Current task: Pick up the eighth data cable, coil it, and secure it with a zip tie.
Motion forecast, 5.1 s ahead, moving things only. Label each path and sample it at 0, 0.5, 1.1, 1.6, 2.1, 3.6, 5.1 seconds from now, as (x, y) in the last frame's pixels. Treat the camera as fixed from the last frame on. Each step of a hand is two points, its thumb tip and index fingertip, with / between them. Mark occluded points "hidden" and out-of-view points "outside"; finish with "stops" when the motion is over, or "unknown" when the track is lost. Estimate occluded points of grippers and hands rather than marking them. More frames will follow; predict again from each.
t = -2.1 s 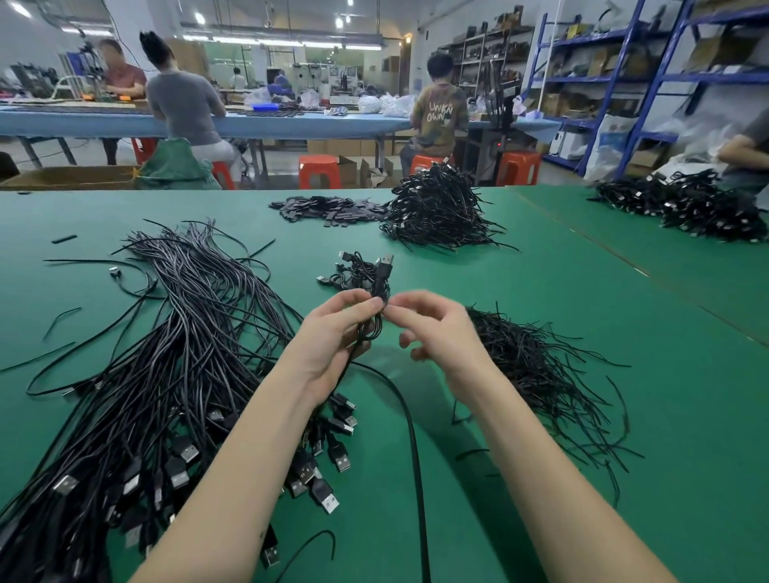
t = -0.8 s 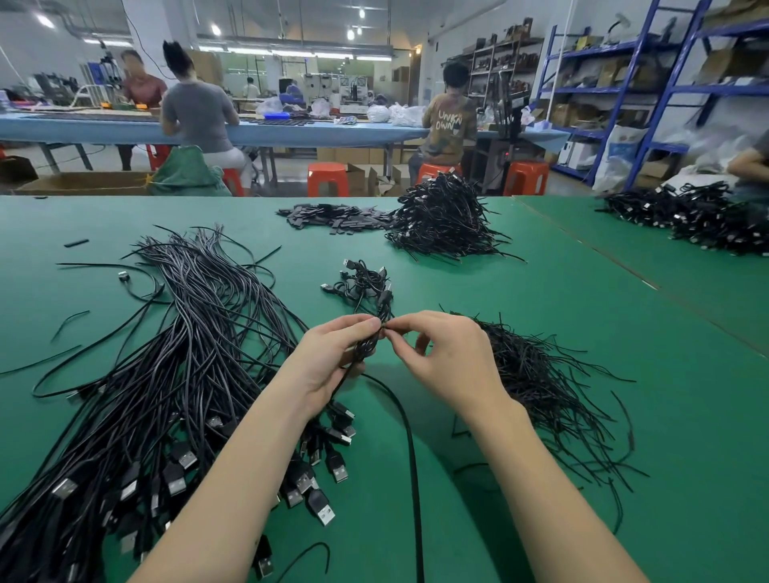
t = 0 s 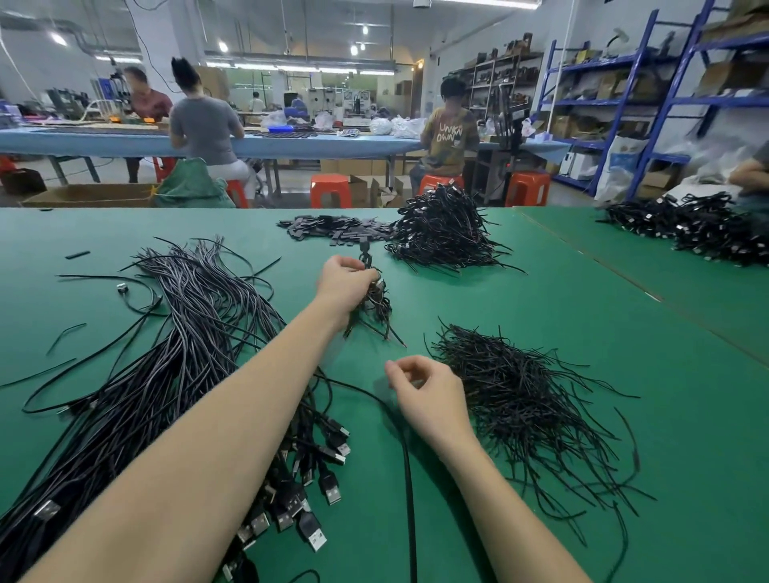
black USB cable coiled with a tie: (364, 279) (365, 289) (360, 299) hidden hidden hidden hidden
black USB cable: (400, 427) (400, 427) (394, 421) (398, 362) (394, 312) (377, 366) (379, 341)
left hand: (377, 271)/(364, 265) (375, 281)/(363, 279) (378, 355)/(378, 373) (393, 368)/(398, 358) (334, 338)/(345, 335) (333, 275)/(344, 278) (388, 318)/(403, 355)
right hand: (389, 360)/(388, 376) (392, 367)/(390, 384) (390, 403)/(405, 396) (402, 344)/(402, 347) (426, 326)/(402, 302) (380, 368)/(375, 393) (401, 317)/(407, 314)

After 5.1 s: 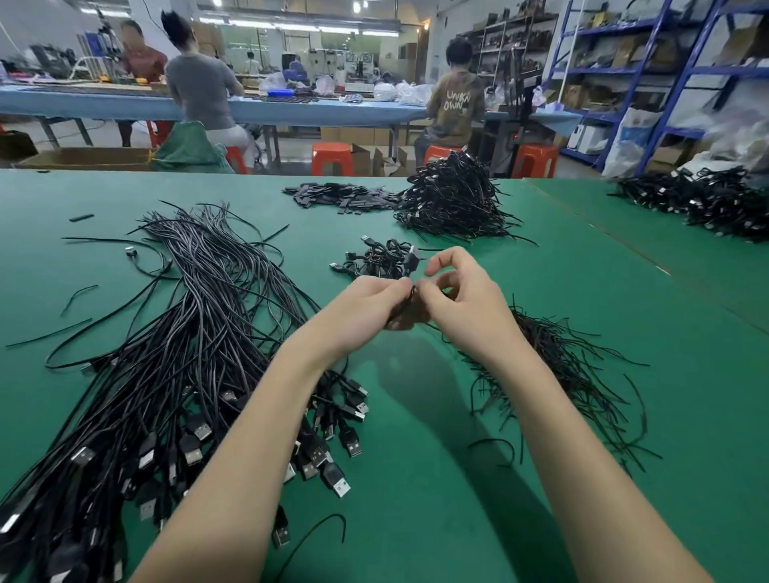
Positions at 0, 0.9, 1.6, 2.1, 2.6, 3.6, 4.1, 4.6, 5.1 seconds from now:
black USB cable: (406, 301) (386, 332) (392, 301) (376, 296) (404, 300) (424, 302) (444, 315) (403, 307) (395, 305)
left hand: (408, 282)/(421, 319) (403, 301)/(429, 340) (390, 270)/(423, 288) (356, 262)/(373, 273) (387, 262)/(392, 285) (415, 301)/(427, 315) (433, 302)/(432, 309) (400, 307)/(394, 303) (392, 300)/(389, 298)
right hand: (421, 281)/(428, 278) (408, 320)/(413, 307) (411, 309)/(406, 307) (401, 328)/(424, 311) (415, 294)/(416, 295) (416, 281)/(424, 287) (436, 299)/(446, 305) (472, 387)/(463, 375) (451, 303)/(451, 310)

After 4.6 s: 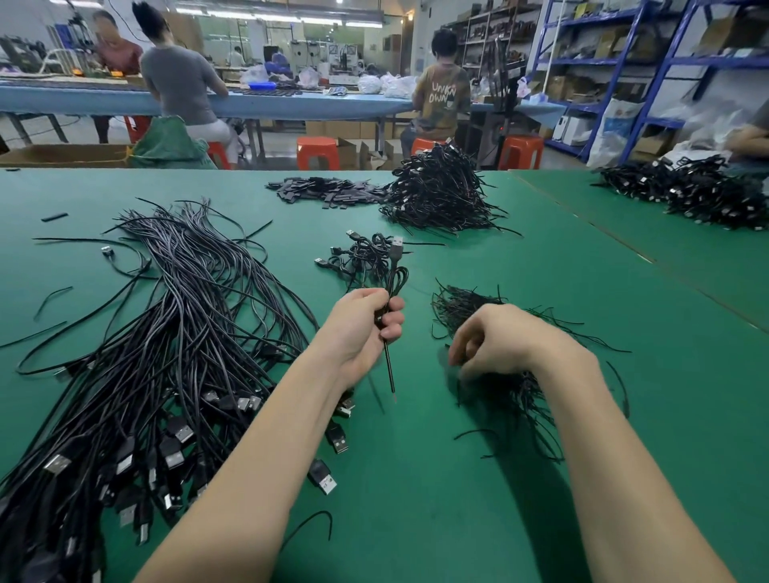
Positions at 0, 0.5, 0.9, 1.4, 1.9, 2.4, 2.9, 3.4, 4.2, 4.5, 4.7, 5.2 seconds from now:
black USB cable: (388, 301) (380, 299) (402, 295) (394, 294) (429, 329) (410, 312) (408, 297) (397, 297) (386, 284) (396, 286) (384, 283) (388, 287)
black twist tie: hidden (435, 293) (402, 290) (403, 297) (434, 321) (411, 301) (417, 288) (406, 284) (395, 281) (404, 283) (395, 279) (396, 287)
left hand: (385, 301)/(378, 297) (377, 294)/(374, 292) (394, 289)/(396, 295) (383, 281)/(386, 293) (425, 316)/(415, 327) (414, 306)/(404, 308) (413, 299)/(412, 291) (404, 282)/(400, 290) (395, 277)/(394, 269) (400, 285)/(397, 276) (390, 279)/(389, 273) (394, 283)/(394, 276)
right hand: (459, 379)/(449, 367) (436, 296)/(435, 302) (408, 290)/(407, 295) (409, 309)/(411, 305) (435, 317)/(450, 302) (418, 299)/(445, 282) (411, 290)/(420, 298) (413, 283)/(418, 285) (399, 292)/(401, 280) (405, 289)/(407, 295) (405, 287)/(409, 274) (399, 294)/(398, 294)

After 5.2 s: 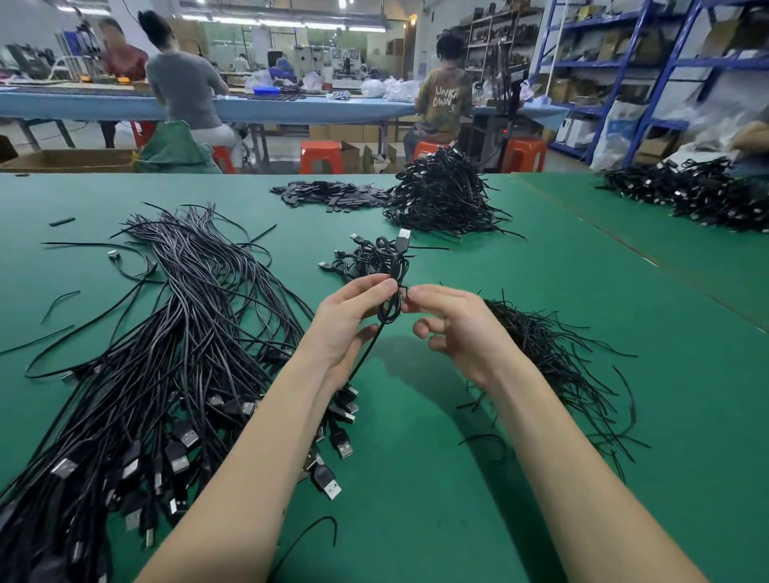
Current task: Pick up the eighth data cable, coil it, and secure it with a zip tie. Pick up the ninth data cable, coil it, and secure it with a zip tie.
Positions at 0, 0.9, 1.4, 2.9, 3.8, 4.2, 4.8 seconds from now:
black USB cable: (393, 291) (391, 295) (384, 293) (375, 262) hidden hidden hidden
black USB cable: hidden hidden hidden hidden (405, 320) (412, 349) (453, 357)
left hand: (399, 286)/(399, 280) (397, 288)/(396, 281) (389, 287)/(389, 282) (373, 287)/(379, 299) (407, 265)/(428, 294) (349, 244)/(368, 238) (356, 242)/(354, 254)
right hand: (404, 298)/(403, 298) (416, 294)/(418, 301) (400, 295)/(404, 288) (388, 348)/(386, 355) (437, 272)/(392, 311) (411, 347)/(395, 373) (435, 350)/(420, 366)

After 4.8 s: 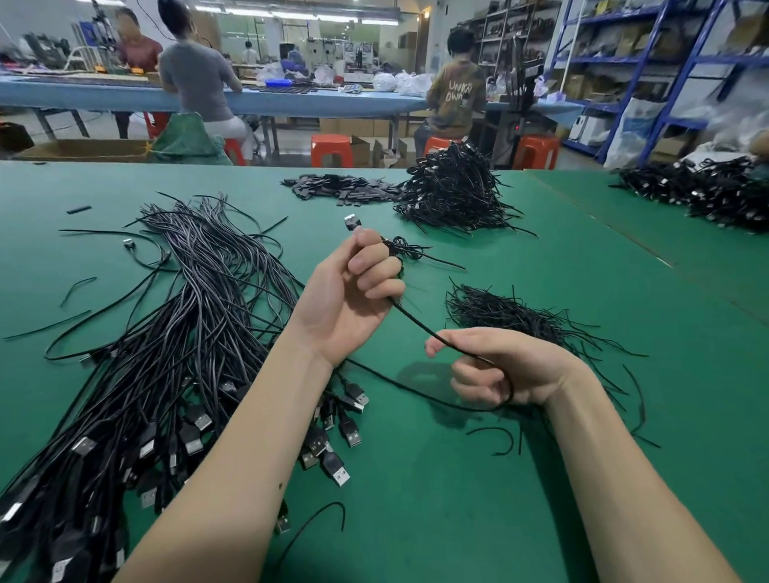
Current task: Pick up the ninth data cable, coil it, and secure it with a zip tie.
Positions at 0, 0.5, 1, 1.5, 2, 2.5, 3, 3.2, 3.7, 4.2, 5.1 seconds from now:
black USB cable: (463, 351) (454, 291) (393, 301) (410, 276) (381, 271) (399, 333) (375, 281) (388, 281) (398, 294) (413, 292) (433, 286)
left hand: (369, 235)/(367, 246) (413, 268)/(442, 299) (403, 257)/(450, 283) (402, 262)/(431, 283) (376, 233)/(427, 233) (410, 309)/(422, 343) (358, 249)/(402, 251) (375, 252)/(414, 263) (386, 257)/(380, 275) (397, 257)/(408, 287) (432, 283)/(438, 296)
right hand: (445, 344)/(429, 359) (428, 264)/(420, 255) (433, 316)/(438, 310) (437, 268)/(434, 255) (391, 337)/(416, 344) (418, 301)/(434, 290) (395, 309)/(388, 302) (397, 307)/(401, 300) (427, 268)/(431, 298) (423, 279)/(417, 272) (425, 263)/(425, 269)

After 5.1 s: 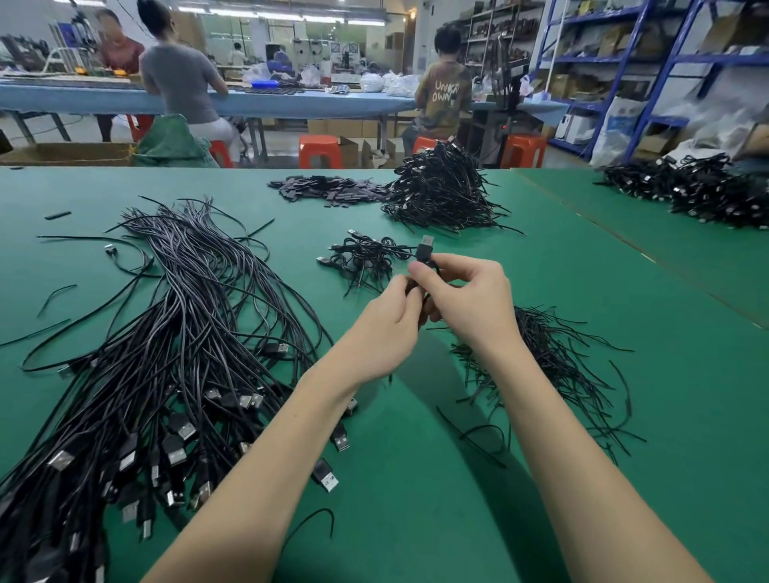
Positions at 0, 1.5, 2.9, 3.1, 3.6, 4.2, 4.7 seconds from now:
black USB cable: (419, 286) (389, 294) (401, 296) (427, 335) (431, 333) (397, 296) (401, 291)
black twist tie: hidden (460, 260) (417, 294) (432, 316) (433, 313) (402, 283) (408, 280)
left hand: (418, 283)/(425, 296) (383, 290)/(380, 292) (400, 283)/(403, 289) (431, 324)/(419, 329) (428, 334)/(422, 335) (401, 289)/(399, 287) (402, 292)/(402, 285)
right hand: (411, 263)/(411, 269) (466, 245)/(465, 247) (422, 298)/(423, 288) (445, 336)/(435, 307) (441, 319)/(432, 308) (417, 291)/(409, 277) (408, 279)/(413, 286)

